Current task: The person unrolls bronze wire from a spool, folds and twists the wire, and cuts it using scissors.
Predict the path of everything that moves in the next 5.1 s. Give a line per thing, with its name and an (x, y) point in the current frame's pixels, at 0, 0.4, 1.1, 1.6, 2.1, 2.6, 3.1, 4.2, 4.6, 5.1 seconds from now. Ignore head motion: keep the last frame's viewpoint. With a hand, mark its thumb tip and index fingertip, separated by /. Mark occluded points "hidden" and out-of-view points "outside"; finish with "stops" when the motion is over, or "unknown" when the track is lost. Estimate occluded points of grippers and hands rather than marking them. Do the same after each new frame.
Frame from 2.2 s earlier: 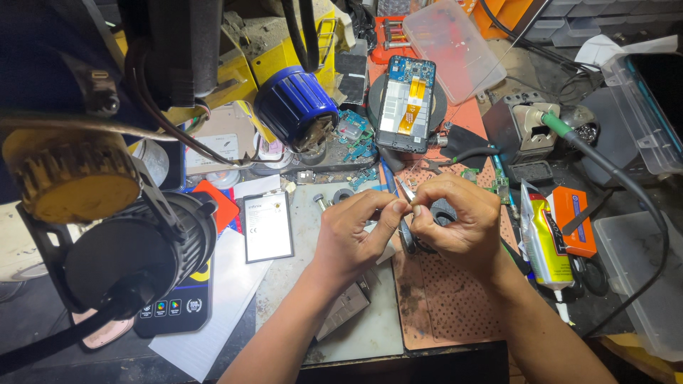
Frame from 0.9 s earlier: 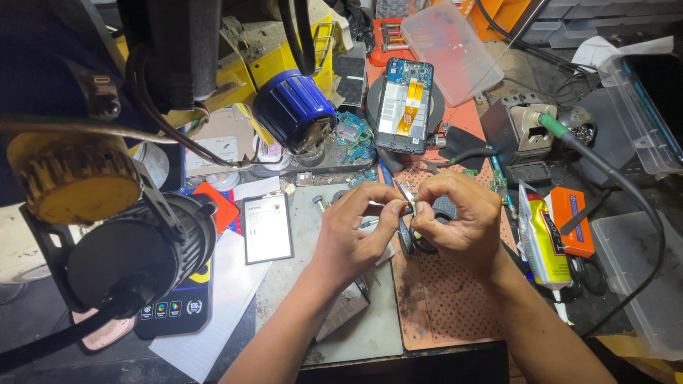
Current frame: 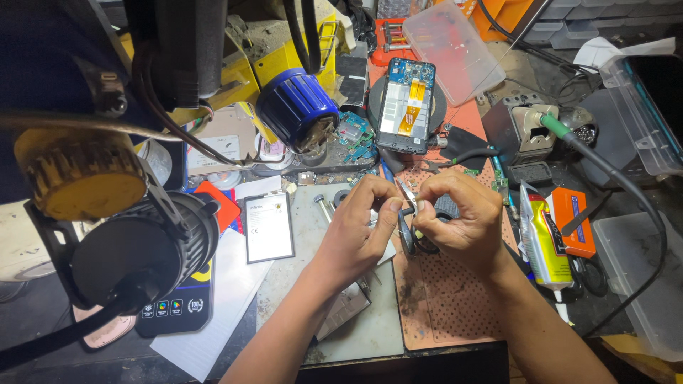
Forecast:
thin bronze wire: (409, 204) (411, 203) (410, 202) (410, 202) (409, 204) (409, 203) (401, 199) (412, 198) (401, 197) (408, 228)
left hand: (397, 195)/(398, 199) (400, 203)/(395, 196) (396, 197)/(397, 200) (397, 198)/(396, 207) (398, 198)/(397, 205) (397, 201)/(397, 202) (391, 196)/(390, 199) (409, 204)/(408, 193) (396, 199)/(397, 194) (407, 234)/(402, 240)
right hand: (420, 196)/(421, 204) (420, 194)/(420, 203) (419, 195)/(420, 204) (418, 196)/(419, 202) (415, 196)/(419, 205) (417, 195)/(417, 199) (407, 193)/(407, 194) (418, 189)/(416, 186) (399, 200)/(403, 193) (408, 228)/(390, 223)

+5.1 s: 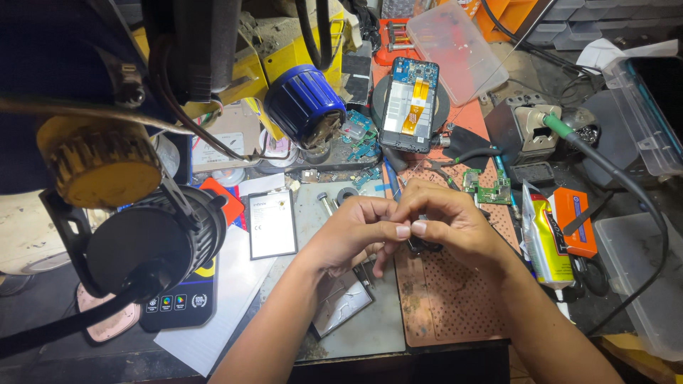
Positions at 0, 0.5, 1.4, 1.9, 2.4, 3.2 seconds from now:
thin bronze wire: (411, 226) (414, 201) (387, 193) (453, 250) (505, 342) (507, 329)
black-handled scissors: (422, 243) (422, 243) (427, 239) outside outside (551, 369)
left hand: (410, 232)/(405, 238) (417, 210)/(410, 197) (380, 185)/(378, 188) (442, 253)/(442, 255) (495, 339)/(487, 345) (499, 328)/(493, 334)
right hand: (412, 225)/(393, 221) (421, 194)/(416, 191) (433, 236)/(460, 232) (507, 342)/(529, 298) outside/(528, 366) outside/(528, 366)

